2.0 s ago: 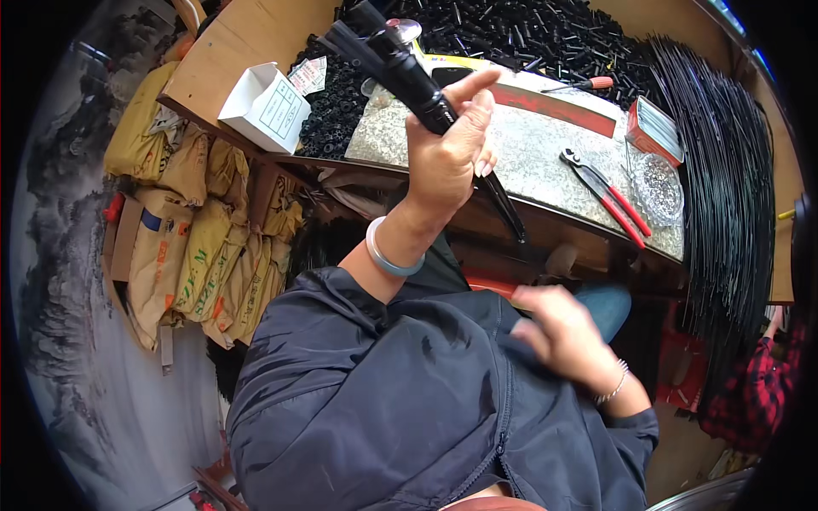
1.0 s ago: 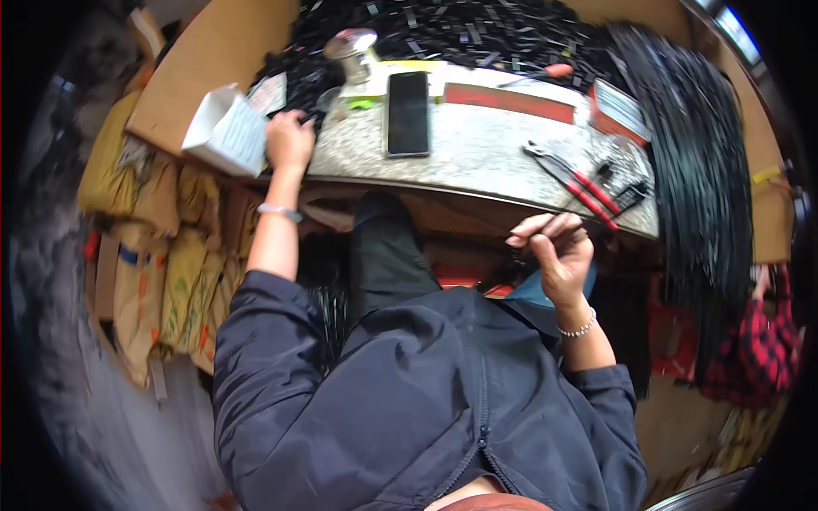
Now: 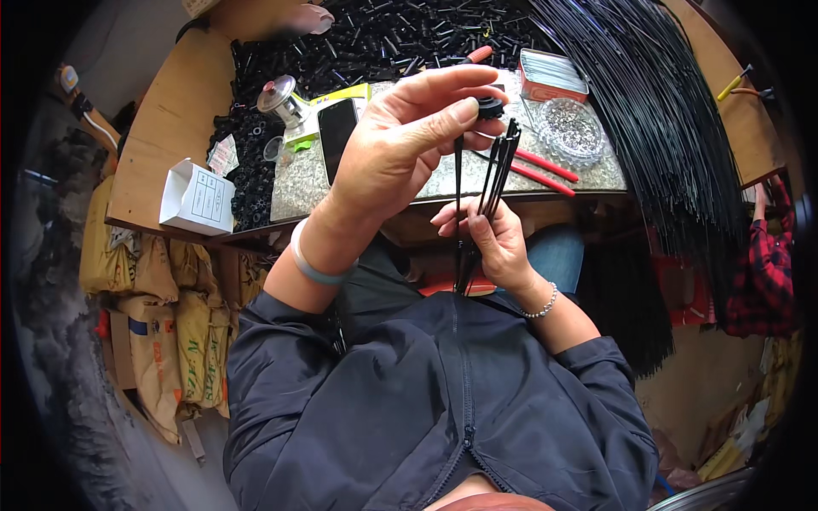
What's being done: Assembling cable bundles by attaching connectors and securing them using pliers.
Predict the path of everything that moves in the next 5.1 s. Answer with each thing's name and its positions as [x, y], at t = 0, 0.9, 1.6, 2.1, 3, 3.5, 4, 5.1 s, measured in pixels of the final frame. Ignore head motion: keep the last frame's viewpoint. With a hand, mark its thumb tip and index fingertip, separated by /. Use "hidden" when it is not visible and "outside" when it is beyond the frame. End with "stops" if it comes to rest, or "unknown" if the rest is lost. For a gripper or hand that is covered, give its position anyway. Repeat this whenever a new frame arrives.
bundle of black umbrella ribs: [478, 204] [477, 203] [485, 220] [493, 211] [476, 237] [451, 166] [435, 191] [395, 163]
black plastic ring connector: [487, 109] [488, 127] [503, 157] [500, 130] [480, 158] [455, 144] [433, 171] [392, 145]
left hand: [459, 103]/[490, 78] [474, 144]/[487, 107] [490, 182]/[504, 146] [488, 149]/[473, 59] [492, 191]/[511, 138] [474, 144]/[485, 74] [469, 156]/[487, 148] [414, 128]/[426, 106]
right hand: [473, 218]/[455, 215] [469, 219]/[458, 221] [503, 191]/[477, 189] [493, 184]/[493, 180] [484, 207]/[456, 208] [444, 182]/[444, 165] [473, 210]/[496, 150] [544, 210]/[548, 174]

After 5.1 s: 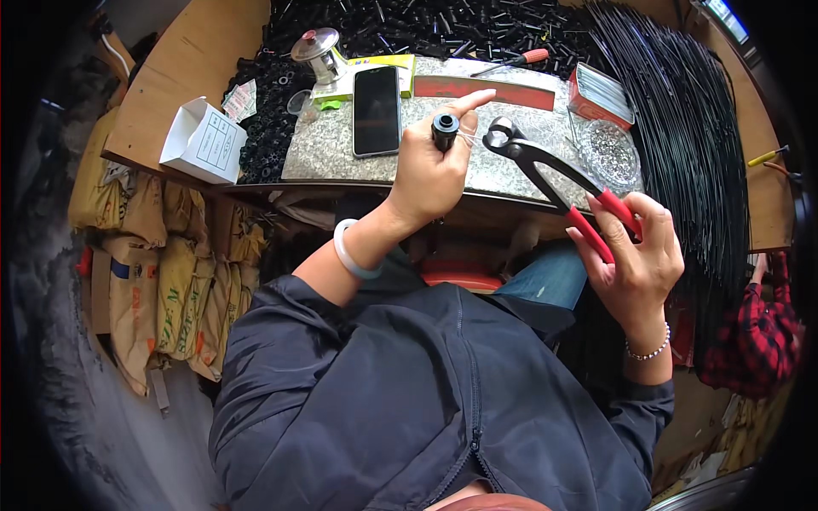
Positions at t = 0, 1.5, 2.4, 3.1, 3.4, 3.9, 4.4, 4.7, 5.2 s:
bundle of black umbrella ribs: [444, 146] [465, 188] [457, 177] [475, 180] [485, 185] [489, 197] [495, 200] [491, 197] [471, 173]
black plastic ring connector: [445, 125] [469, 169] [455, 157] [479, 161] [490, 166] [494, 179] [500, 181] [496, 178] [470, 152]
red-handled pliers: [562, 183] [523, 250] [552, 190] [601, 138] [588, 165] [484, 282] [505, 303] [488, 286] [552, 125]
left hand: [475, 114]/[490, 94] [504, 161]/[521, 141] [503, 157]/[511, 135] [514, 157]/[527, 145] [524, 161]/[537, 149] [525, 186]/[539, 163] [535, 180]/[546, 163] [531, 186]/[540, 160] [512, 149]/[527, 142]
right hand: [584, 232]/[600, 199] [544, 322]/[529, 282] [556, 229]/[562, 228] [625, 161]/[627, 154] [599, 166]/[603, 160] [514, 207]/[525, 191] [504, 207]/[528, 195] [505, 204]/[520, 191] [554, 200]/[545, 171]

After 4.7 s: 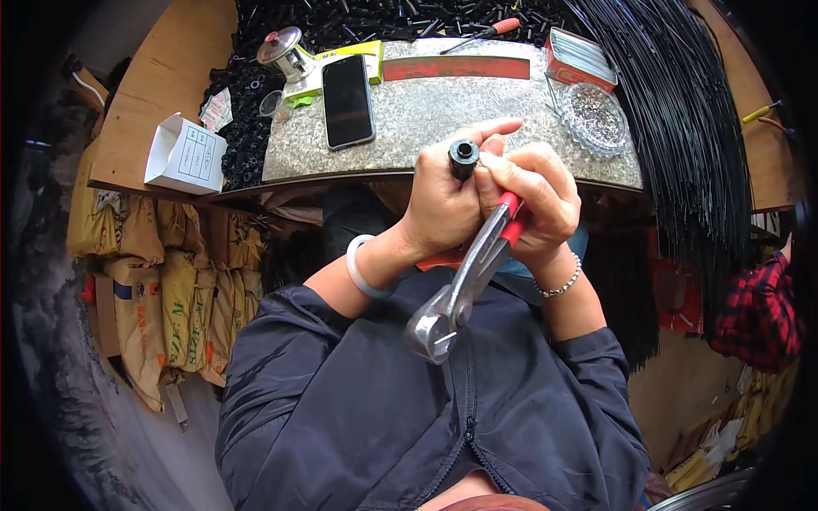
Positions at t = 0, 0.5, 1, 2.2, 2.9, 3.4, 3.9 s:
bundle of black umbrella ribs: [461, 172] [436, 150] [430, 139] [448, 126] [191, 235] hidden hidden
black plastic ring connector: [464, 152] [432, 129] [429, 118] [450, 90] hidden hidden hidden
red-handled pliers: [476, 266] [519, 89] [519, 175] [544, 144] [541, 140] [539, 135] [550, 150]
left hand: [502, 156]/[510, 128] [475, 120]/[492, 111] [469, 103]/[486, 88] [495, 121]/[499, 102] [224, 245]/[180, 230] [315, 335]/[287, 316] [317, 257]/[305, 242]
right hand: [474, 178]/[486, 162] [526, 168]/[514, 138] [553, 229]/[546, 213] [559, 170]/[561, 139] [549, 157]/[556, 130] [552, 153]/[563, 137] [726, 131]/[738, 128]

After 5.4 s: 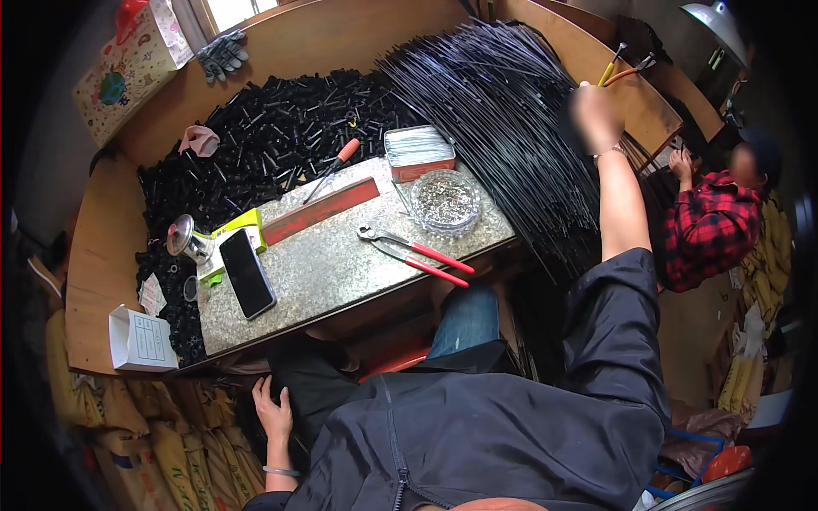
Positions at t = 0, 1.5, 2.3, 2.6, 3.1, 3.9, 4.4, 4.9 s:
bundle of black umbrella ribs: hidden [295, 183] [283, 231] [318, 210] [321, 249] [346, 286] [350, 295] [349, 294]
left hand: [283, 392]/[268, 377] [300, 158]/[275, 123] [299, 238]/[306, 198] [347, 252]/[352, 239] [296, 219]/[301, 176] [361, 312]/[389, 289] [356, 305]/[391, 292] [355, 305]/[391, 291]
right hand: [586, 92]/[585, 97] [338, 249]/[327, 229] [382, 282]/[345, 274] [412, 290]/[407, 314] [382, 306]/[379, 304] [417, 154]/[421, 146] stops

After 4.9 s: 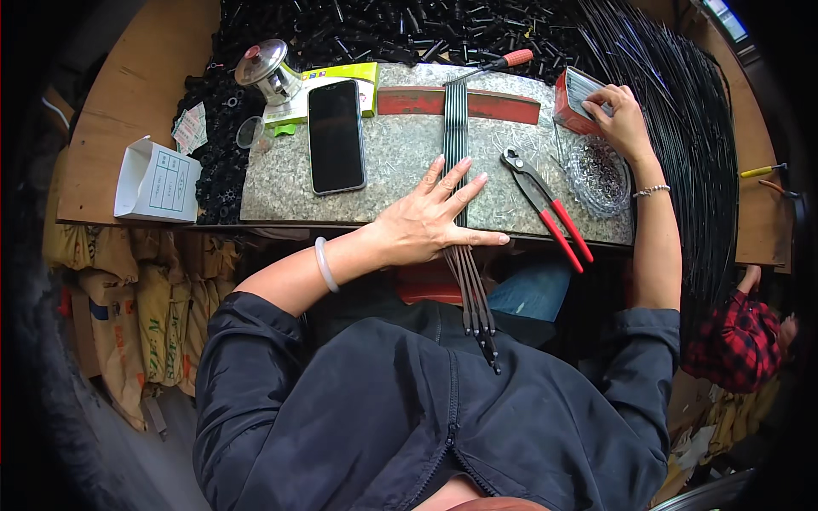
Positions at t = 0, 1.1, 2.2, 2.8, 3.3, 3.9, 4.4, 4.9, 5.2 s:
right hand: [587, 104]/[590, 98] [472, 85]/[475, 79] [478, 86]/[475, 79] [477, 84]/[468, 79] [475, 79]/[465, 75] [593, 101]/[595, 96] [506, 73]/[508, 71] [586, 70]/[585, 70] [601, 93]/[604, 92]

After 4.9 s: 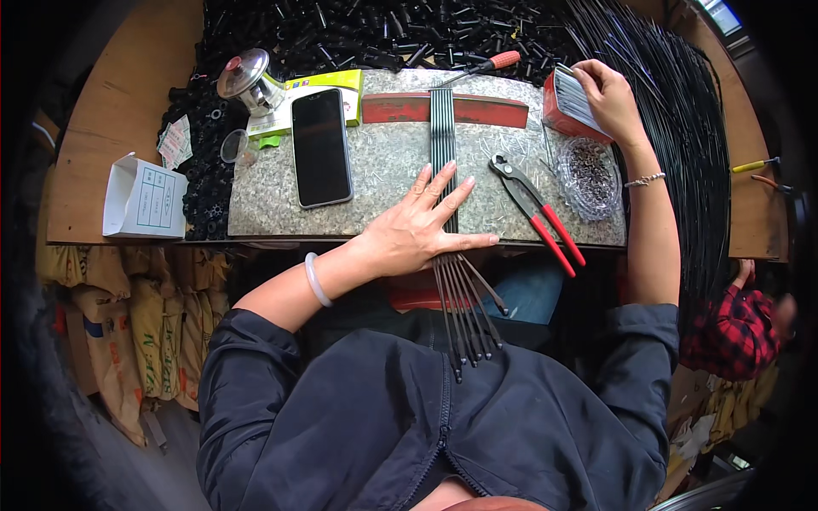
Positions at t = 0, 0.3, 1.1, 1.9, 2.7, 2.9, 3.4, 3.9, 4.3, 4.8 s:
right hand: [576, 71]/[575, 71] [591, 94]/[594, 93] [475, 82]/[479, 79] [468, 80]/[475, 82] [469, 80]/[479, 85] [469, 81]/[477, 85] [464, 85]/[467, 88] [459, 83]/[458, 82] [453, 82]/[446, 76] [572, 105]/[583, 82]

